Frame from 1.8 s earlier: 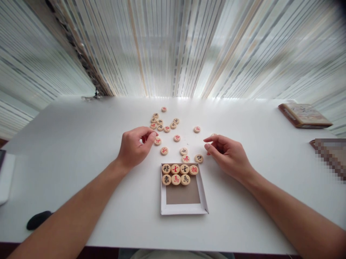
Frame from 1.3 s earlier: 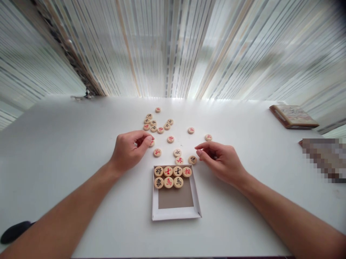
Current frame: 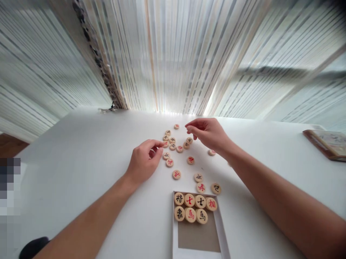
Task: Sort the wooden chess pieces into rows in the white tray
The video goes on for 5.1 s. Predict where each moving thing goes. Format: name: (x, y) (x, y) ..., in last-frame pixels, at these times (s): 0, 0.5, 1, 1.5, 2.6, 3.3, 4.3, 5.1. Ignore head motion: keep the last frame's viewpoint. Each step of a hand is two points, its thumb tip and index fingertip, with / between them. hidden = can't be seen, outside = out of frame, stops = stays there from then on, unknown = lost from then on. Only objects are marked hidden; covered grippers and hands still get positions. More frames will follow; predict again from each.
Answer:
round wooden chess piece with red 車 character: (176, 126) (176, 126) hidden hidden (207, 188) (208, 188) (211, 196) (210, 187)
left hand: (161, 147)/(164, 147) (164, 146)/(165, 142) (165, 145)/(167, 141) (164, 145)/(164, 142) (209, 193)/(209, 194) (211, 189)/(211, 184) (217, 208)/(220, 195) (214, 192)/(212, 180)
right hand: (188, 127)/(185, 129) (189, 131)/(187, 134) (179, 132)/(173, 125) (187, 135)/(179, 137) (212, 195)/(210, 187) (211, 197)/(207, 182) (214, 204)/(211, 201) (217, 194)/(209, 178)

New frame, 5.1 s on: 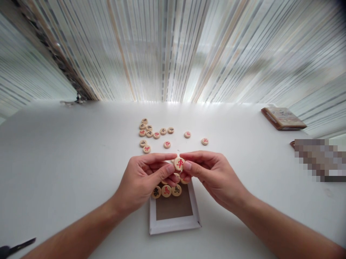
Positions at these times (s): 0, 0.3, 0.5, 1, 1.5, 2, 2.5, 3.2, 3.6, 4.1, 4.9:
round wooden chess piece with red 車 character: (180, 164) (180, 164) (181, 165) (179, 165) (180, 167) (180, 169) (185, 173) (185, 177) (182, 172) stops
left hand: (180, 167)/(181, 158) (180, 171)/(181, 158) (180, 172)/(180, 160) (182, 176)/(180, 160) (178, 173)/(181, 164) (177, 174)/(181, 162) (179, 178)/(185, 171) (176, 179)/(186, 171) (174, 174)/(184, 167) (173, 177)/(185, 171) (174, 178)/(183, 167)
right hand: (182, 167)/(179, 156) (182, 165)/(176, 160) (182, 164)/(178, 161) (179, 178)/(179, 159) (178, 177)/(172, 162) (180, 171)/(172, 170) (177, 172)/(175, 182) (177, 179)/(173, 182) (182, 173)/(163, 170) (180, 179)/(168, 161) (182, 182)/(180, 171)

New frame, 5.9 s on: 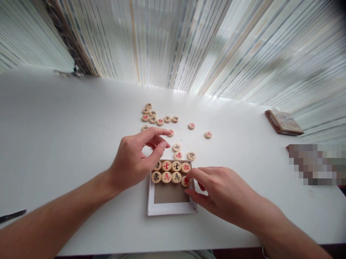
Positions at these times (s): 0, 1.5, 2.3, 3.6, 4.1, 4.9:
round wooden chess piece with red 車 character: (191, 125) (191, 125) (191, 125) (191, 125) (192, 127) (180, 149)
left hand: (165, 143)/(170, 136) (165, 143)/(171, 136) (135, 117)/(139, 118) (150, 128)/(151, 128) (153, 131)/(155, 128) (176, 150)/(178, 147)
right hand: (192, 188)/(190, 186) (189, 183)/(190, 189) (193, 119)/(192, 128) (203, 117)/(202, 119) (190, 129)/(191, 129) (178, 160)/(177, 145)

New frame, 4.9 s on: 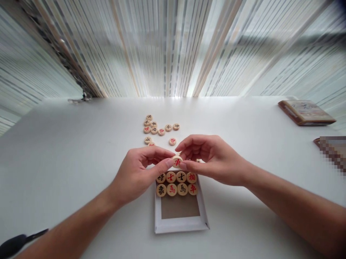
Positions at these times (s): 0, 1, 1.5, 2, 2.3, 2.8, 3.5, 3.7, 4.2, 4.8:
left hand: (177, 162)/(178, 157) (180, 166)/(181, 161) (179, 163)/(178, 153) (180, 163)/(178, 150) (179, 169)/(182, 155) (178, 172)/(182, 158) (177, 172)/(184, 157) (177, 172)/(184, 160) (180, 176)/(185, 157) (180, 174)/(183, 157)
right hand: (177, 174)/(176, 156) (173, 174)/(175, 164) (176, 160)/(173, 151) (176, 168)/(169, 150) (173, 175)/(171, 158) (176, 164)/(178, 168) (176, 179)/(175, 164) (176, 182)/(177, 166) (177, 168)/(178, 171) (178, 166)/(175, 168)

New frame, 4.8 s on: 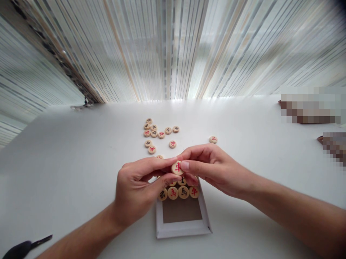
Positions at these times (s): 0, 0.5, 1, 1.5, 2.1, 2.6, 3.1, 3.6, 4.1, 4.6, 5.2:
round wooden chess piece with red 車 character: (177, 168) (183, 175) (175, 163) (175, 163) (174, 157) (174, 161) (175, 161) (176, 164) (177, 167) (177, 165) (176, 163)
left hand: (180, 177)/(182, 160) (181, 182)/(186, 170) (174, 169)/(173, 161) (174, 170)/(172, 161) (177, 166)/(175, 153) (175, 162)/(179, 156) (181, 171)/(180, 154) (181, 181)/(185, 169) (180, 180)/(177, 163) (179, 179)/(180, 167) (177, 171)/(180, 157)
right hand: (177, 170)/(175, 171) (176, 194)/(183, 179) (176, 173)/(171, 164) (176, 172)/(173, 157) (177, 163)/(172, 149) (173, 172)/(172, 162) (174, 177)/(175, 159) (173, 181)/(182, 171) (178, 179)/(177, 167) (174, 182)/(179, 172) (177, 167)/(171, 162)

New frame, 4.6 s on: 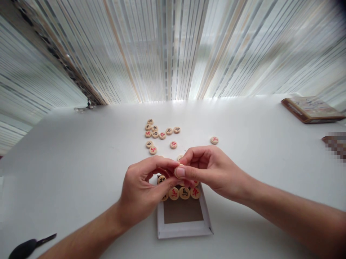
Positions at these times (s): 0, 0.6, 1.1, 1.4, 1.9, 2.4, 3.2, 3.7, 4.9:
round wooden chess piece with red 車 character: (178, 166) (177, 164) (180, 167) (181, 171) (200, 186) (198, 194) stops
left hand: (180, 180)/(181, 167) (178, 172)/(180, 158) (180, 165)/(186, 159) (180, 168)/(182, 159) (167, 155)/(170, 152) (166, 155)/(169, 152) (166, 155)/(169, 151) (159, 150)/(163, 149) (144, 139)/(147, 138)
right hand: (175, 182)/(179, 173) (178, 168)/(172, 163) (180, 170)/(172, 164) (182, 177)/(178, 175) (200, 191)/(204, 188) (199, 200)/(201, 198) (203, 198)/(199, 199) (208, 168)/(210, 176) (197, 143)/(197, 154)

